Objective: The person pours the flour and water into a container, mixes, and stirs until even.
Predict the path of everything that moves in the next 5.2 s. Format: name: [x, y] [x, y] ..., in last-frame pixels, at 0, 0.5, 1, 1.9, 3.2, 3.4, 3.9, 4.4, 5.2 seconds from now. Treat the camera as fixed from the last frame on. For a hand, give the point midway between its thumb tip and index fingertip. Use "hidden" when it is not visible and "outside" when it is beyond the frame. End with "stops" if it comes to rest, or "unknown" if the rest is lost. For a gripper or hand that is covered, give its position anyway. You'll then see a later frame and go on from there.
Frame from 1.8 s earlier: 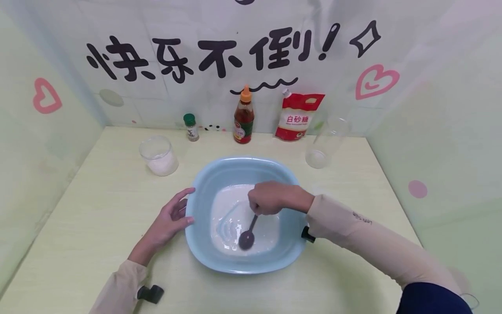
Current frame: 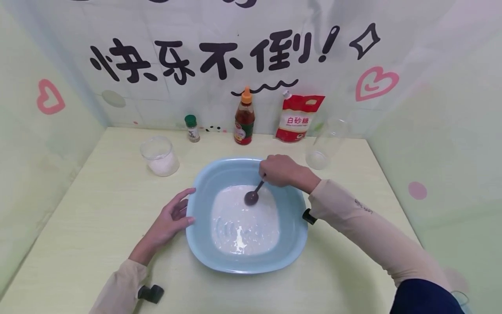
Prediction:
dark brown spoon: [255, 193] [242, 231] [267, 193] [272, 222] [273, 188] [255, 183] [238, 220] [268, 194] [224, 218]
right hand: [264, 182] [252, 214] [274, 183] [279, 204] [281, 178] [265, 177] [251, 209] [278, 184] [238, 210]

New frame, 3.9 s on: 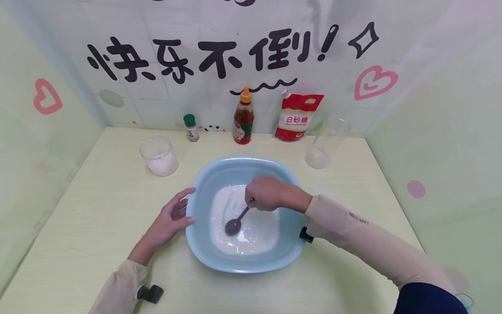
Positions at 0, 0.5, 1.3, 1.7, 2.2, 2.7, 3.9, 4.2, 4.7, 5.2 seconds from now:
dark brown spoon: [238, 220] [267, 194] [223, 217] [262, 229] [247, 188] [224, 228] [226, 212] [256, 229] [253, 183] [233, 229]
right hand: [250, 209] [277, 184] [238, 209] [270, 213] [258, 180] [237, 212] [240, 202] [265, 213] [264, 176] [246, 215]

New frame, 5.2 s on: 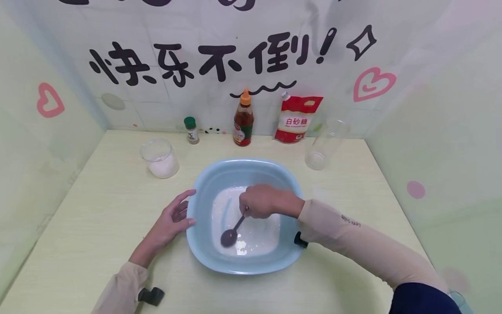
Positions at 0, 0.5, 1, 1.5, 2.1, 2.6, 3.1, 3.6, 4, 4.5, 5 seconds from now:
dark brown spoon: [234, 230] [277, 203] [236, 191] [254, 235] [245, 187] [229, 236] [279, 199] [233, 205] [242, 239] [277, 204] [233, 197]
right hand: [247, 216] [282, 189] [248, 187] [263, 219] [256, 182] [241, 223] [281, 186] [246, 197] [254, 227] [279, 187] [246, 192]

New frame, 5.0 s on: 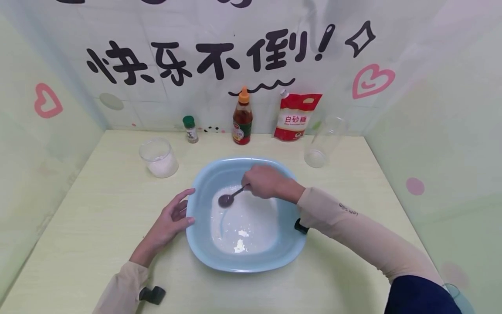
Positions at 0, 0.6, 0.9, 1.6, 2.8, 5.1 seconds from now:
dark brown spoon: [232, 196] [270, 211] [261, 183] [250, 224] [227, 231] hidden
right hand: [245, 191] [277, 195] [270, 174] [259, 208] [239, 218] unknown

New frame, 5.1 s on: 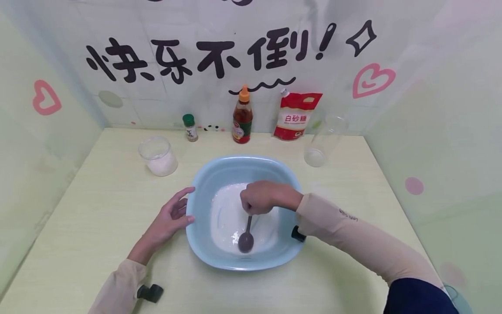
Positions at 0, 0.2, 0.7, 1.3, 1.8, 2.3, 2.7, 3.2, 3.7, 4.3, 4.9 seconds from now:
dark brown spoon: hidden [265, 227] [256, 209] [276, 202] [260, 231] [262, 202] [247, 222] [260, 210] [264, 222] [237, 213] [273, 188]

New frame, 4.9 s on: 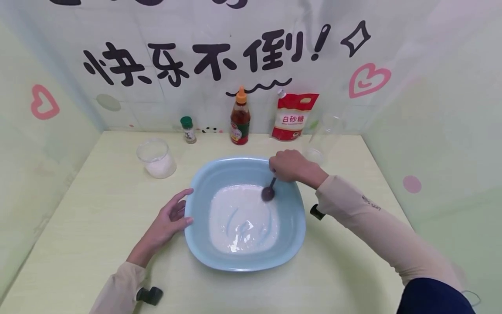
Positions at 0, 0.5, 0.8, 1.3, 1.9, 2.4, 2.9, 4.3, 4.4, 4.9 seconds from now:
dark brown spoon: [271, 188] [223, 207] [250, 232] [248, 184] [240, 235] [248, 193] [238, 235] [247, 232] [259, 226] [246, 181]
right hand: [274, 178] [238, 202] [261, 217] [262, 183] [253, 222] [262, 188] [254, 221] [260, 219] [270, 213] [258, 182]

